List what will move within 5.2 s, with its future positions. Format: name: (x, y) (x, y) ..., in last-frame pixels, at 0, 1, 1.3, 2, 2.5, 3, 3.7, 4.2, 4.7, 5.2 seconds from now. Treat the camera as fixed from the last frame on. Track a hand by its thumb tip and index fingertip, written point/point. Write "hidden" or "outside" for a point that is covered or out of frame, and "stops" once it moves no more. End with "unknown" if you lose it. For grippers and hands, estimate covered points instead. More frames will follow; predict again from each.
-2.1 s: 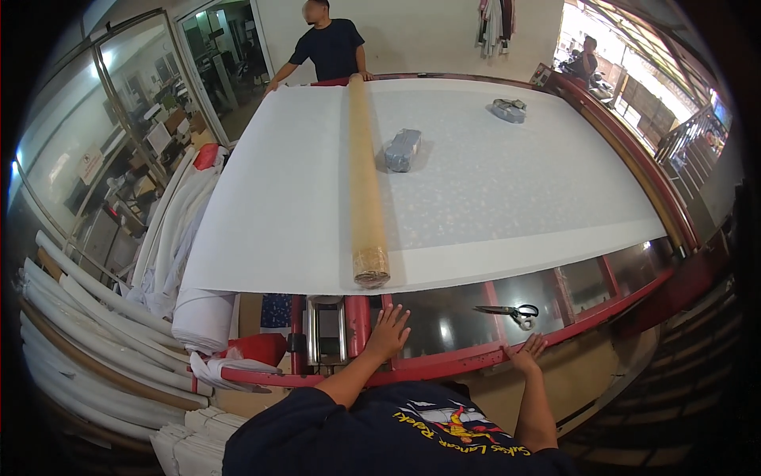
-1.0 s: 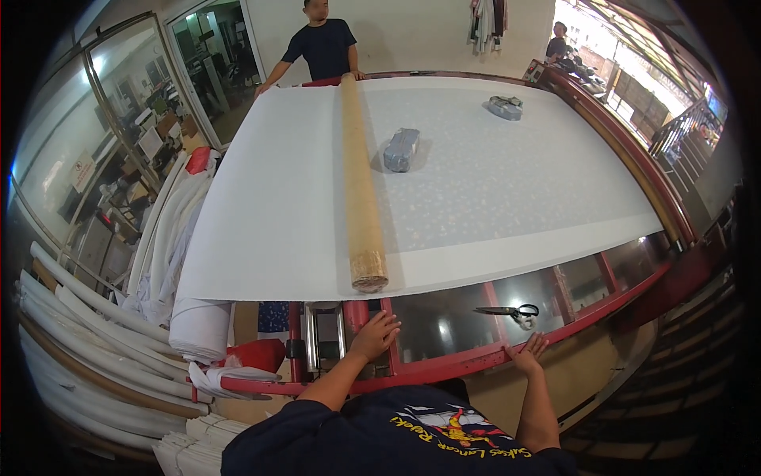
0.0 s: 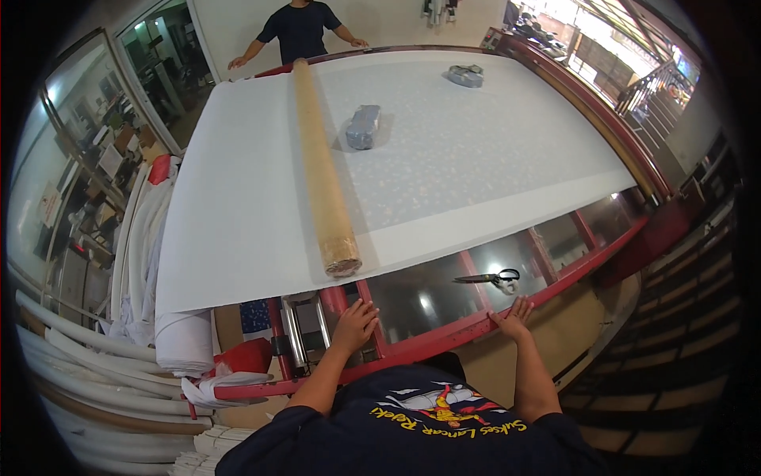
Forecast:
left hand: (377, 319)/(378, 311) (376, 313)/(377, 307) (376, 312)/(377, 307) (376, 317)/(377, 311) (378, 314)/(379, 309) (387, 307)/(389, 296) (402, 288)/(392, 268) (398, 294)/(390, 273) stops

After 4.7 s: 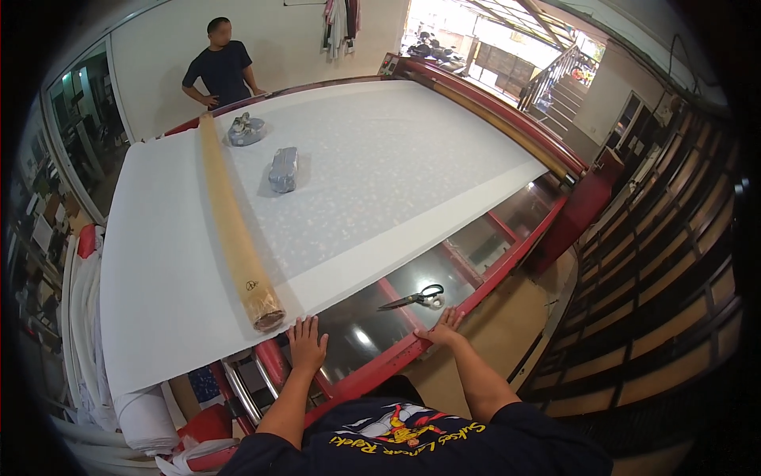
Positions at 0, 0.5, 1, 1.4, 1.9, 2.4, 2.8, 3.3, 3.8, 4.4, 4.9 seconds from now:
left hand: (326, 336)/(314, 317) (324, 336)/(312, 318) (323, 335)/(311, 317) (323, 335)/(312, 317) (319, 333)/(311, 317) (314, 333)/(308, 317) (389, 299)/(385, 281) (450, 266)/(447, 248) (467, 219)/(459, 206) (469, 222)/(460, 214) (486, 217)/(480, 209)

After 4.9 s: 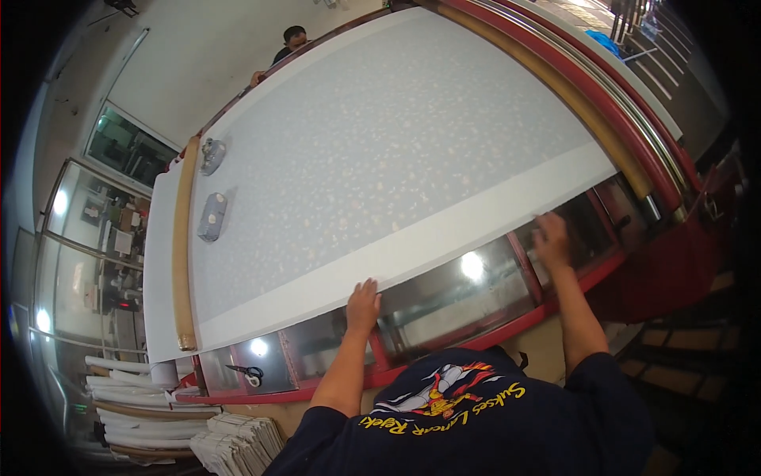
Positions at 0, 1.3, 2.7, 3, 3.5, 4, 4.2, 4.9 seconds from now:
large white fabric sheet: (333, 178) (343, 173) (309, 184) (303, 187) (310, 182) (361, 177) (357, 177) (343, 178)
right hand: (539, 236)/(538, 219) (452, 267)/(447, 255) (508, 222)/(531, 201) (507, 221)/(531, 199) (507, 221)/(530, 198) (510, 222)/(536, 202) unknown

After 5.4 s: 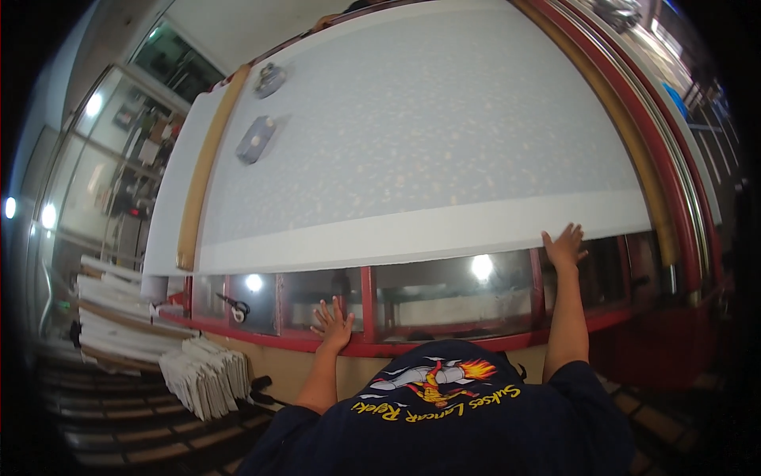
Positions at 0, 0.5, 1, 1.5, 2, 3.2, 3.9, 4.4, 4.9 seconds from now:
large white fabric sheet: (380, 137) (373, 136) (366, 136) (350, 147) (330, 148) (322, 126) stops

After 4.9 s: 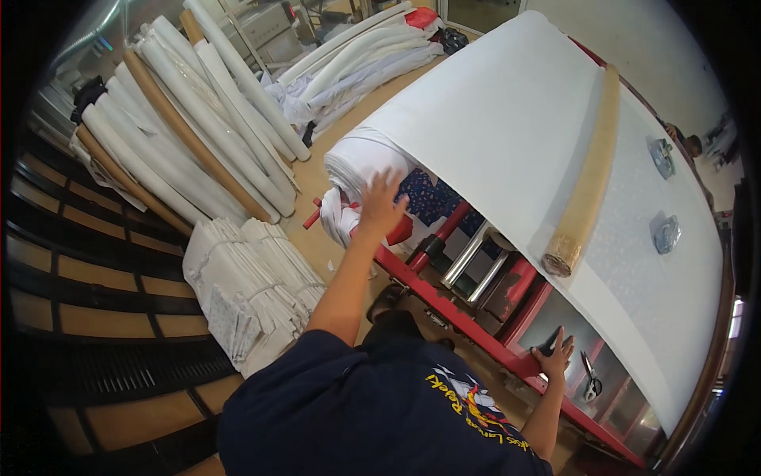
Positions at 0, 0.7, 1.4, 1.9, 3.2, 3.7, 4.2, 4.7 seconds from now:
left hand: (405, 200)/(399, 169) (381, 167)/(374, 147) (381, 170)/(378, 150) (382, 168)/(377, 148) (390, 152)/(381, 130) (391, 153)/(384, 130) stops
right hand: (532, 353)/(564, 328) (512, 342)/(526, 353) (500, 340)/(516, 353) (496, 341)/(513, 350) stops

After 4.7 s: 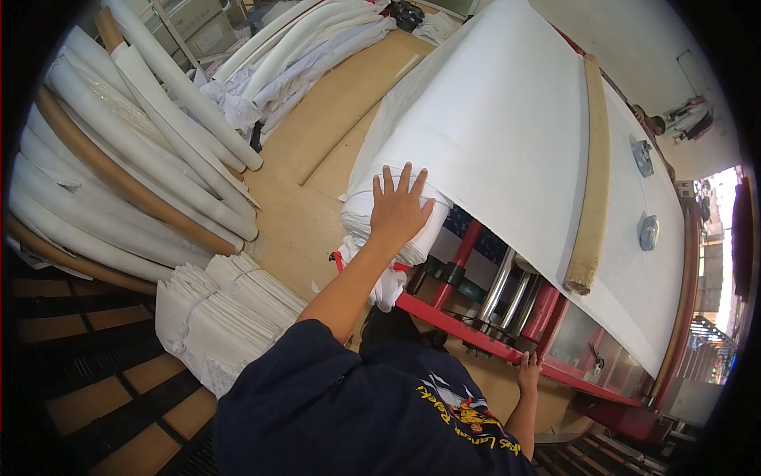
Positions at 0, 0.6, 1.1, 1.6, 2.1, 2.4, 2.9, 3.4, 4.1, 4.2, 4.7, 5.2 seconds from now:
left hand: (431, 200)/(422, 170) (428, 196)/(418, 157) (423, 192)/(410, 154) (403, 196)/(399, 164) (553, 349)/(575, 330) (577, 342)/(594, 324) (552, 344)/(565, 325) (564, 344)/(577, 328) (551, 342)/(560, 322) (553, 341)/(561, 322) (548, 339)/(556, 323) (557, 341)/(568, 325)
right hand: (526, 352)/(535, 352) (525, 351)/(536, 350) (521, 355)/(533, 350) (581, 338)/(604, 345) (557, 340)/(576, 337) (553, 363)/(569, 353) (575, 348)/(594, 338) (573, 352)/(588, 338) (569, 351)/(587, 333) (569, 356)/(588, 338) (573, 355)/(591, 339) (580, 341)/(600, 328)

